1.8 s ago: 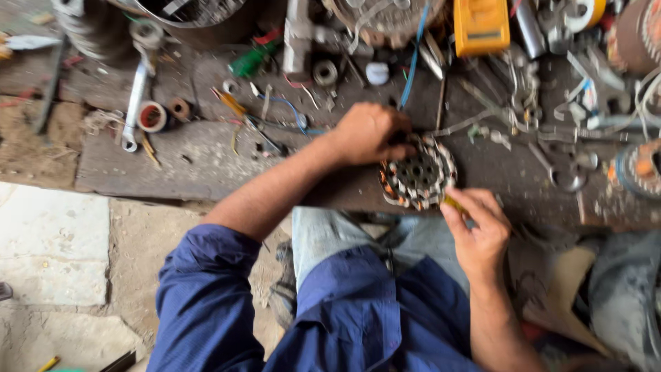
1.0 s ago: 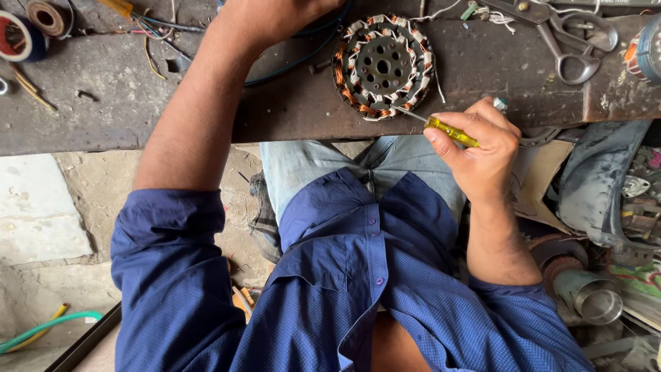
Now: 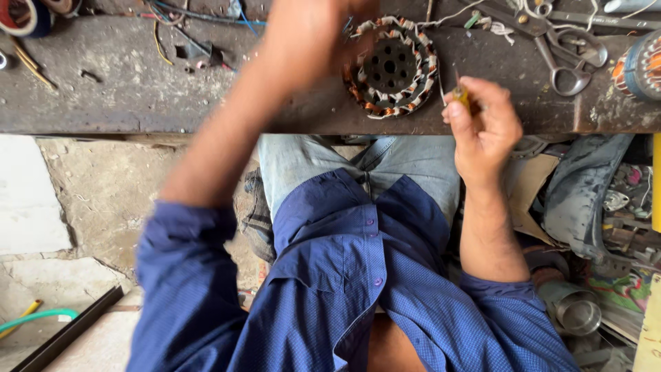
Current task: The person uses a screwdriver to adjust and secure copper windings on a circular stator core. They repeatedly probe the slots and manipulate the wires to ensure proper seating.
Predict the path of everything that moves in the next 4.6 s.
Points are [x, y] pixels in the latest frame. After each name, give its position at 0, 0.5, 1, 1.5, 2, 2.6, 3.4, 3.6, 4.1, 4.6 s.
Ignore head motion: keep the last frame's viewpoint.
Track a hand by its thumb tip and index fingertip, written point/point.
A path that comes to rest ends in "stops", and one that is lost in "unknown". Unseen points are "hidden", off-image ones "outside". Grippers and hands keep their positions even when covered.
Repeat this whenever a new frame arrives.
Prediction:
yellow-handled screwdriver: [460, 94] [455, 89] [432, 102] [442, 91] [489, 84] [477, 91] [485, 99] [476, 95] stops
flat round stator with copper windings: [389, 66] [371, 65] [379, 71] [369, 65] [374, 103] [374, 103] [374, 103] [374, 103] [376, 88] [378, 91]
right hand: [453, 103]/[467, 83] [430, 97]/[445, 80] [399, 100]/[412, 94] [414, 90]/[416, 82] [489, 72]/[464, 46] [466, 78]/[449, 52] [472, 88]/[457, 55] [464, 86]/[452, 53] [465, 85]/[451, 55] [465, 87]/[450, 59]

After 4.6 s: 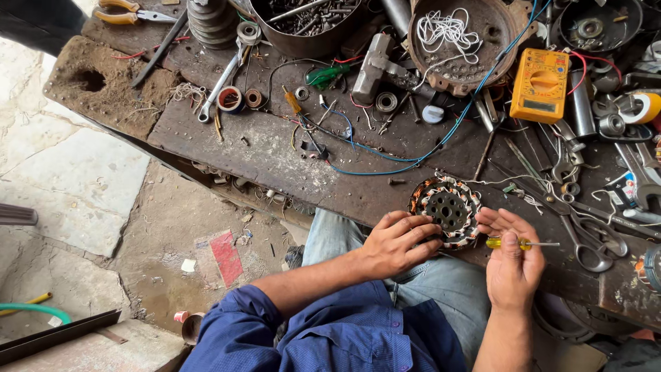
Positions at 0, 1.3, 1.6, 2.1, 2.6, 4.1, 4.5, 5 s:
yellow-handled screwdriver: [522, 244] [474, 274] [488, 268] [476, 269] [461, 265] [530, 224] [529, 229] [497, 211]
flat round stator with copper windings: [445, 211] [456, 203] [454, 192] [460, 210] [459, 207] [448, 205] stops
left hand: [429, 250]/[439, 241] [448, 235]/[448, 230] [453, 228]/[455, 217] [443, 230]/[462, 182] [436, 219]/[450, 193] [429, 240]/[432, 230] [426, 240]/[431, 225] [426, 232]/[426, 228]
right hand: [512, 232]/[503, 210] [464, 280]/[483, 263] [478, 270]/[492, 265] [472, 268]/[481, 259] [462, 269]/[469, 258] [527, 232]/[536, 224] [527, 237]/[536, 229] [501, 216]/[506, 205]

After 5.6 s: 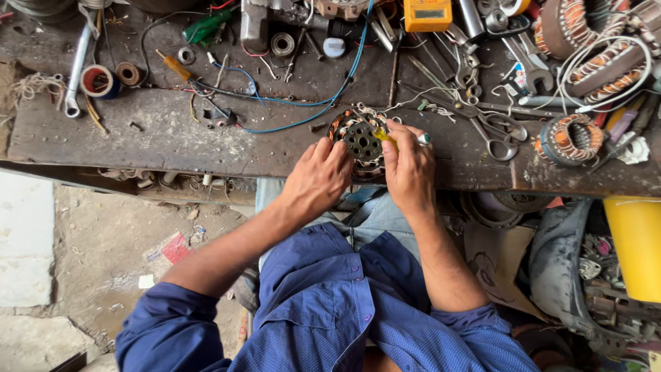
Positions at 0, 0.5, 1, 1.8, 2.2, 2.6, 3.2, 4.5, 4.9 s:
yellow-handled screwdriver: [380, 134] [362, 126] [372, 128] [368, 132] [401, 162] [374, 202] [378, 199] [412, 195] [409, 182]
flat round stator with copper windings: [362, 142] [357, 155] [362, 153] [363, 153] [366, 151] [368, 147] [369, 148] [370, 143] [373, 140]
left hand: [348, 178]/[347, 162] [346, 185]/[344, 174] [344, 182]/[344, 175] [341, 171]/[343, 159] [347, 187]/[348, 170] [352, 183]/[351, 163] [357, 182]/[354, 163] [365, 184]/[356, 169] [368, 174]/[361, 168]
right hand: [385, 138]/[389, 131] [358, 131]/[366, 114] [365, 131]/[369, 117] [362, 134]/[365, 119] [388, 158]/[401, 141] [372, 205]/[374, 192] [372, 201]/[376, 185] [400, 197]/[407, 182] [401, 186]/[406, 177]

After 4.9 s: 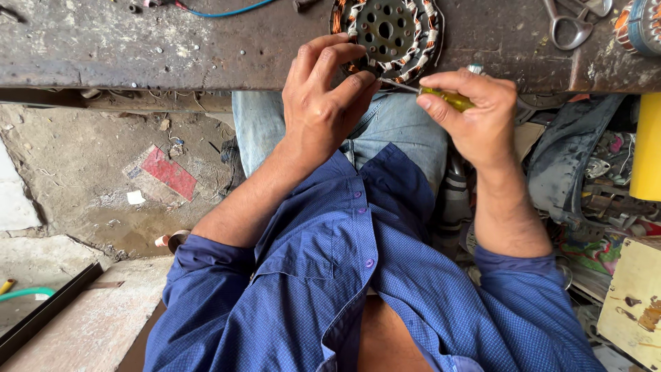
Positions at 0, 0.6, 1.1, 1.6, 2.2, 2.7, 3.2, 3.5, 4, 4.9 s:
yellow-handled screwdriver: [432, 93] [433, 85] [436, 79] outside [450, 16] [450, 24] [454, 26] [450, 27] [450, 30] [454, 89]
flat round stator with copper windings: [385, 30] [388, 32] [384, 30] [397, 51] [397, 48] [395, 71] [400, 53] [399, 51] [400, 50] [411, 50]
left hand: [377, 86]/[367, 77] [371, 88]/[371, 73] [379, 95]/[367, 69] [370, 108]/[367, 84] [376, 105]/[375, 88] [367, 118]/[363, 98] [359, 91]/[360, 79] [367, 87]/[362, 75] [363, 82]/[358, 73] [348, 64]/[348, 47]
right hand: [420, 100]/[427, 86] [425, 91]/[429, 72] [425, 87]/[426, 71] outside/[439, 7] [426, 3]/outside [411, 14]/[437, 33] [419, 10]/[439, 19] [419, 8]/[440, 16] [420, 9]/[441, 20] [436, 87]/[460, 79]

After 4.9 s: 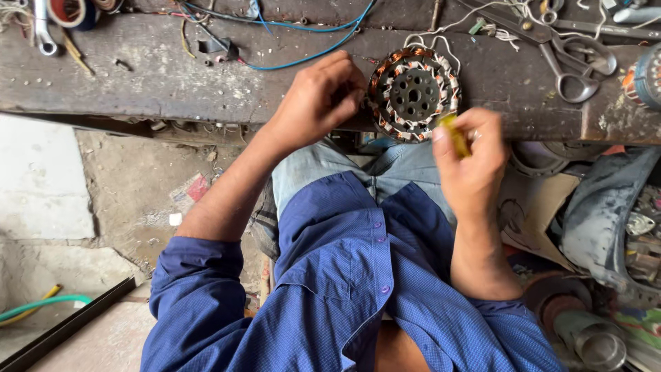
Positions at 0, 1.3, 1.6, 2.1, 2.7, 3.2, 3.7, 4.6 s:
yellow-handled screwdriver: [451, 129] [415, 141] [421, 135] [414, 134] [402, 135] [386, 122] [383, 129] [383, 150]
left hand: [357, 103]/[357, 90] [375, 96]/[359, 81] [378, 99]/[370, 86] [366, 97]/[365, 86] [362, 97]/[368, 86] [364, 80]/[373, 57] [395, 75]/[370, 60] [380, 80]/[352, 75]
right hand: [435, 127]/[458, 120] [407, 136]/[417, 119] [409, 135]/[419, 118] [404, 135]/[414, 118] [395, 135]/[406, 116] [384, 133]/[393, 118] [379, 139]/[388, 125] [378, 162]/[384, 157]

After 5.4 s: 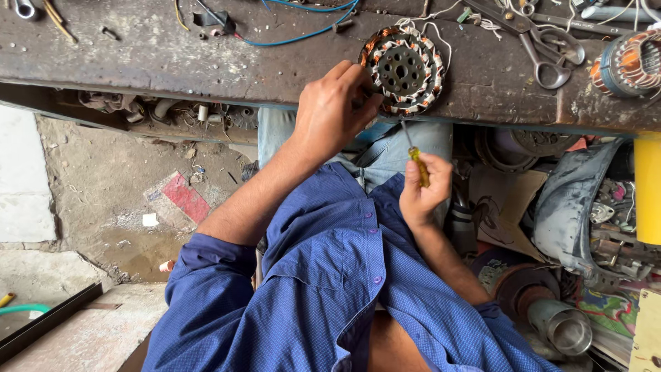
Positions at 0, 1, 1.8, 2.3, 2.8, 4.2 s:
yellow-handled screwdriver: [414, 153] [509, 35] [462, 40] [462, 40] [459, 38] [455, 40]
flat round stator with copper windings: [401, 70] [397, 72] [388, 62] stops
left hand: [379, 102]/[366, 95] [368, 103]/[360, 95] [361, 100]/[358, 86] [364, 96]/[354, 93] [357, 100]/[359, 85] [354, 104]/[356, 83]
right hand: [411, 163]/[424, 156] [485, 44]/[490, 24] [427, 59]/[441, 39] [425, 59]/[441, 37] [422, 58]/[439, 37] [414, 68]/[437, 35]

